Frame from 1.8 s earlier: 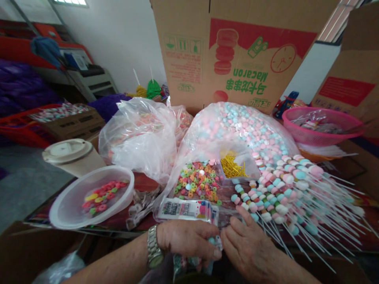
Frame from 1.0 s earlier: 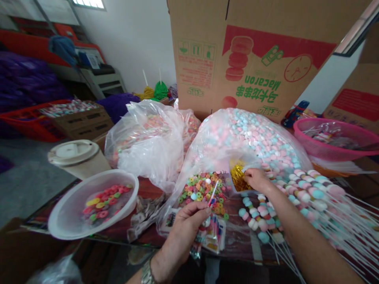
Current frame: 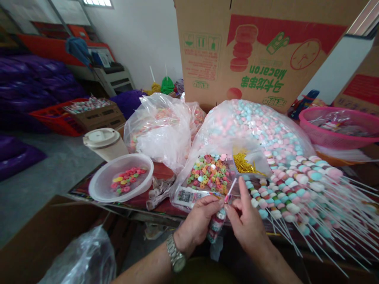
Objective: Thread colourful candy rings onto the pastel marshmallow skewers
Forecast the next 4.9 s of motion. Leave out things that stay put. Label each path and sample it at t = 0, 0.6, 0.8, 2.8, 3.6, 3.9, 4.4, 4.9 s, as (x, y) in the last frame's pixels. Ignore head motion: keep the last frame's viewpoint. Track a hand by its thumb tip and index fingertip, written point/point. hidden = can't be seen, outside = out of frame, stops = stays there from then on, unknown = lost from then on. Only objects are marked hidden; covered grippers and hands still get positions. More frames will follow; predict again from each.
wrapped marshmallow skewer: (217, 222) (220, 218) (217, 211) hidden hidden hidden hidden hidden
clear printed candy wrapper: hidden hidden hidden (212, 205) (257, 194) (247, 220) (230, 203) (225, 202)
pastel marshmallow skewer: hidden hidden hidden hidden hidden hidden (258, 202) (266, 206)
left hand: (225, 202)/(223, 211) (228, 198)/(218, 191) (215, 184)/(227, 193) (209, 199)/(210, 194) (207, 193)/(209, 190) (242, 219)/(239, 205) (229, 207)/(232, 211) (223, 205)/(227, 206)
right hand: (230, 207)/(239, 180) (234, 205)/(230, 213) (230, 211)/(227, 223) (279, 252)/(277, 242) (257, 193)/(254, 196) (259, 220)/(256, 229) (270, 208)/(272, 213) (303, 233)/(292, 224)

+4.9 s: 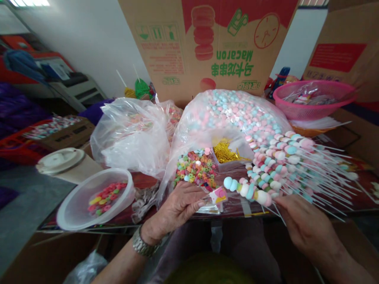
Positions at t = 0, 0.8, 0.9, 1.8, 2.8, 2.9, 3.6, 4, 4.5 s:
clear printed candy wrapper: (207, 198) (215, 206) (214, 201) hidden (203, 174) (201, 178) (208, 204) (210, 202) (197, 227)
pastel marshmallow skewer: (248, 192) (263, 203) (259, 206) (243, 213) (203, 174) (201, 178) (210, 203) (210, 202) (197, 227)
left hand: (204, 202)/(210, 202) (211, 207)/(218, 207) (210, 203)/(214, 208) unknown
right hand: (283, 210)/(273, 203) (300, 227)/(290, 217) (295, 230)/(287, 220) (275, 226)/(268, 229) (222, 211)/(219, 225) (220, 208)/(214, 216) (238, 198)/(248, 216) (218, 196)/(218, 201) (221, 207)/(212, 206)

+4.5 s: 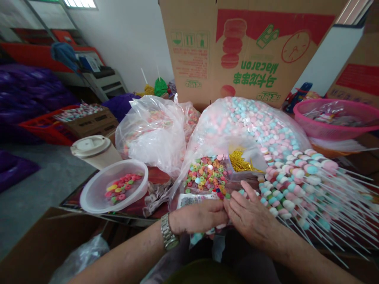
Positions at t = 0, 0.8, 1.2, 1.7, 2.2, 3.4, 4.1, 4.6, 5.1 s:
clear printed candy wrapper: (210, 230) (202, 206) (212, 220) (218, 226) (215, 233) (221, 210) hidden hidden hidden
pastel marshmallow skewer: (210, 230) (202, 206) (212, 220) (218, 226) (215, 233) (221, 210) hidden hidden hidden
gold twist tie: hidden (243, 157) (221, 192) (227, 200) (227, 205) hidden hidden hidden hidden
clear printed candy wrapper: hidden hidden hidden hidden hidden hidden (220, 209) (213, 205) (252, 238)
left hand: (233, 218)/(228, 228) (213, 187)/(212, 190) (220, 199)/(222, 205) (230, 210)/(233, 218) (232, 212)/(230, 223) (207, 210)/(215, 223) (220, 199)/(220, 182) (210, 204)/(210, 204) (259, 255)/(255, 230)
right hand: (235, 215)/(224, 212) (248, 160)/(247, 165) (226, 198)/(222, 203) (232, 209)/(227, 213) (230, 211)/(230, 211) (220, 220)/(227, 241) unknown

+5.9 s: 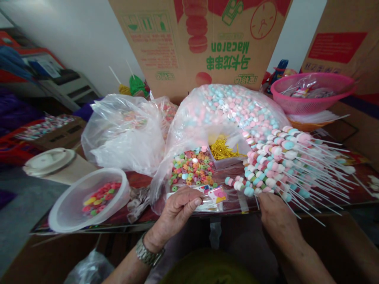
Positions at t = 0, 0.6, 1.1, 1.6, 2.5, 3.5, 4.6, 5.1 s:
clear printed candy wrapper: (207, 198) (207, 206) (219, 217) (197, 194) (194, 184) (190, 192) (199, 189) (197, 190)
pastel marshmallow skewer: (240, 185) (240, 208) (223, 217) (200, 196) (197, 185) (191, 193) (199, 189) (197, 189)
left hand: (199, 201)/(205, 203) (200, 203)/(208, 205) (232, 243)/(237, 203) (189, 183)/(188, 173) (199, 181)/(211, 188) (166, 169)/(182, 174) (190, 173)/(203, 180) (191, 170)/(203, 176)
right hand: (265, 201)/(259, 202) (280, 221)/(267, 214) (246, 222)/(243, 232) (223, 218)/(226, 232) (216, 212)/(211, 220) (214, 224)/(213, 239) (222, 216)/(217, 214) (214, 215)/(213, 231)

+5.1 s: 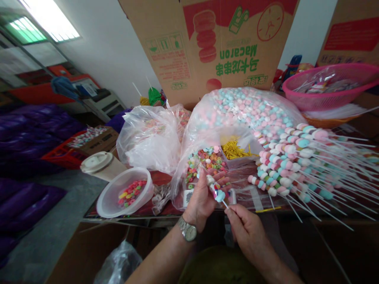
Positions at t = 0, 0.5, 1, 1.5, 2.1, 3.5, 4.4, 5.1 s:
clear printed candy wrapper: (211, 185) (209, 190) (209, 182) (212, 178) (209, 189) (209, 181) (204, 192) (222, 219)
pastel marshmallow skewer: (211, 185) (209, 190) (209, 182) (212, 178) (209, 189) (209, 181) (204, 192) (222, 219)
left hand: (205, 168)/(216, 173) (197, 170)/(207, 176) (218, 176)/(228, 185) (196, 165)/(206, 166) (195, 167)/(206, 174) (216, 192)/(218, 191) (218, 203)/(223, 201) (229, 189)/(230, 196)
right hand: (228, 209)/(227, 224) (231, 215)/(225, 218) (232, 201)/(227, 205) (236, 202)/(236, 214) (229, 214)/(227, 222) (227, 201)/(225, 206) (225, 200)/(220, 201) (240, 176)/(239, 164)

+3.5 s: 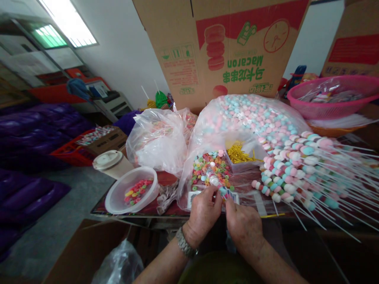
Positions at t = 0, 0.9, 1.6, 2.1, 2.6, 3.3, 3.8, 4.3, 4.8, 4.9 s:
clear printed candy wrapper: (214, 183) (209, 193) (227, 220) (227, 219) (234, 224) (226, 227) (220, 237) (233, 230) (212, 210) (212, 209)
pastel marshmallow skewer: (214, 183) (209, 193) (227, 220) (227, 219) (234, 224) (226, 227) (220, 237) (233, 230) (212, 210) (212, 209)
left hand: (221, 194)/(223, 193) (223, 205)/(228, 203) (235, 191)/(235, 198) (236, 195)/(234, 192) (238, 210)/(240, 207) (238, 203)/(233, 208) (232, 209)/(234, 221) (236, 237)/(232, 240) (219, 190)/(221, 199) (218, 189)/(220, 197)
right hand: (231, 204)/(229, 208) (230, 202)/(224, 203) (246, 178)/(245, 168) (236, 198)/(239, 206) (235, 198)/(234, 201) (230, 199)/(230, 201) (249, 184)/(246, 183) (241, 234)/(246, 246) (244, 152)/(245, 154) (240, 153)/(241, 149)

